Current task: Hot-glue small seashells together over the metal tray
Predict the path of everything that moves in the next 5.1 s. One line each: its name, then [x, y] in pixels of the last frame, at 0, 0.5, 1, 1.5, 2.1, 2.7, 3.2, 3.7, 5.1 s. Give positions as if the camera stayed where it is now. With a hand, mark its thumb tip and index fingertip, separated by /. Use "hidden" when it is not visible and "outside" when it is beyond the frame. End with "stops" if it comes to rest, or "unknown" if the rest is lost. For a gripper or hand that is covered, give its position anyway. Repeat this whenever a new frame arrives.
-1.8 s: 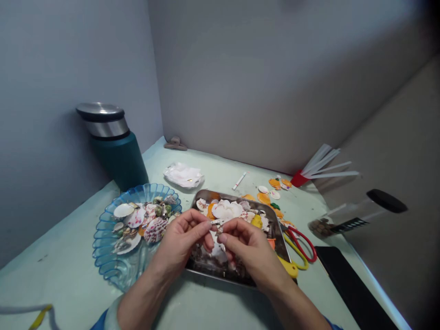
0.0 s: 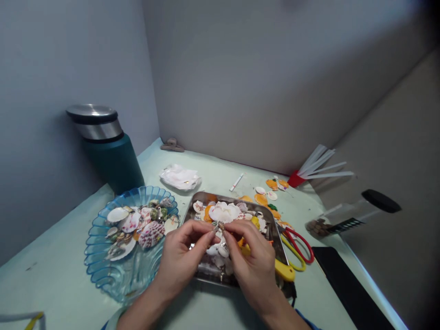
small cluster of glued seashells: [217, 226] [217, 227] [217, 225] [205, 222] [206, 221] [215, 227] stops
left hand: [214, 233]/[213, 235] [214, 234]/[214, 237] [214, 227]/[210, 231] [204, 219]/[200, 222] [204, 220]/[201, 224] [214, 230]/[210, 234] [213, 232]/[212, 235] [213, 231]/[210, 234] [213, 229]/[211, 238]
right hand: [229, 233]/[224, 232] [230, 233]/[224, 233] [229, 232]/[226, 227] [218, 242]/[213, 246] [222, 237]/[219, 237] [225, 236]/[217, 231] [226, 236]/[220, 230] [227, 238]/[219, 231] [220, 235]/[219, 238]

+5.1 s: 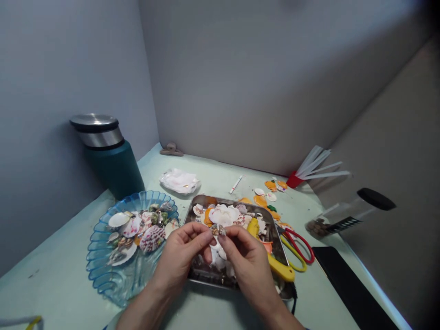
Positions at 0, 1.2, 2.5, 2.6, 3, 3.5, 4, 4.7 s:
left hand: [213, 231]/[211, 241] [215, 232]/[214, 231] [212, 239]/[218, 242] [212, 239]/[219, 242] [212, 238]/[217, 234] [216, 237]/[213, 241] [215, 233]/[212, 242] [216, 239]/[214, 245]

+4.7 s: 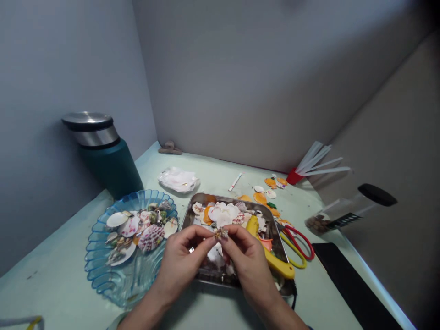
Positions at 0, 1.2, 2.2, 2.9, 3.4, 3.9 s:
small cluster of glued seashells: [220, 235] [220, 238] [216, 230] [218, 232] [196, 231] [137, 229]
left hand: [214, 237]/[213, 243] [221, 240]/[215, 247] [213, 230]/[209, 239] [214, 233]/[210, 237] [187, 233]/[191, 236] [130, 228]/[134, 229]
right hand: [219, 234]/[220, 236] [221, 238]/[219, 240] [222, 231]/[226, 230] [226, 233]/[227, 235] [232, 238]/[233, 233] [243, 239]/[243, 234]

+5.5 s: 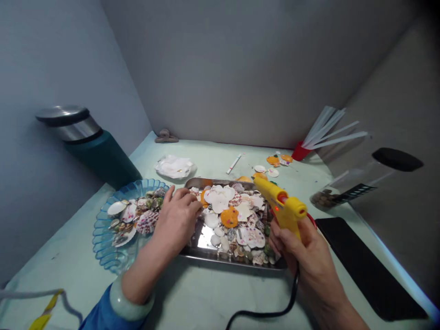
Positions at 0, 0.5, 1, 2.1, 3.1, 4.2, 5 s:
yellow hot glue gun: [283, 206] [287, 210] [290, 210] [289, 209] [295, 212] [289, 210] [290, 211]
orange scallop shell: [230, 217] [230, 217] [230, 217] [229, 215] [247, 229] stops
left hand: [201, 209]/[203, 212] [205, 230]/[201, 237] [222, 216]/[223, 219] [216, 205]/[213, 188] unknown
right hand: [277, 226]/[275, 218] [277, 229]/[278, 238] [278, 227]/[277, 230] [277, 226]/[275, 231] [284, 229]/[283, 240] [280, 229]/[277, 230] [279, 230]/[275, 234]

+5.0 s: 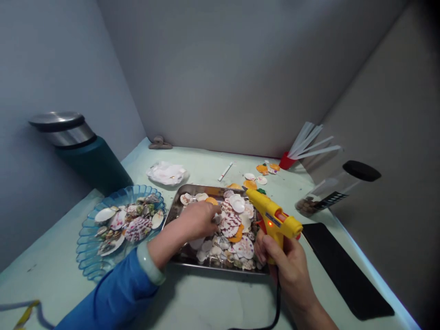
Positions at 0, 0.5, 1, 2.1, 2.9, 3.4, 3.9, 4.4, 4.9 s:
left hand: [213, 220]/[218, 215] [212, 222]/[211, 223] [196, 217]/[197, 227] [187, 227]/[191, 224] [199, 218]/[204, 212] [200, 217]/[205, 215] [186, 227]/[191, 231] [199, 227]/[201, 232] [197, 224]/[201, 224]
right hand: [264, 235]/[261, 239] [263, 234]/[261, 237] [262, 234]/[261, 239] [262, 235]/[263, 238] [262, 235]/[261, 239] [262, 234]/[261, 240] [262, 234]/[262, 241] [263, 233]/[259, 236] [266, 231]/[258, 229]

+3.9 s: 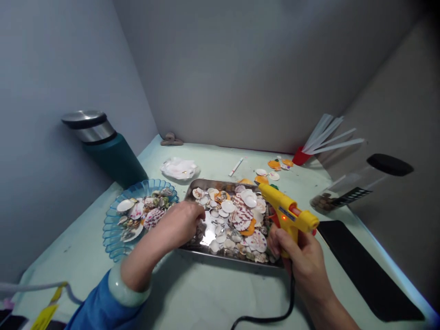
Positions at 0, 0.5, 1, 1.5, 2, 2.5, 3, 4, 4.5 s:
yellow hot glue gun: [287, 211] [285, 211] [283, 207] [264, 205] [261, 199] [269, 203] [270, 203] [269, 204] [263, 209]
left hand: [198, 219]/[203, 223] [211, 220]/[212, 224] [208, 217]/[213, 217] [205, 217]/[211, 219] [206, 212]/[213, 211] [192, 193]/[192, 202] [199, 211]/[201, 214] [203, 210]/[209, 213] [214, 210]/[210, 210]
right hand: [275, 228]/[275, 234] [276, 226]/[272, 229] [280, 224]/[271, 223] [258, 215]/[262, 232] [249, 211]/[256, 224] [257, 214]/[255, 212] [257, 214]/[254, 211] [256, 213]/[254, 212] [250, 217]/[251, 221]

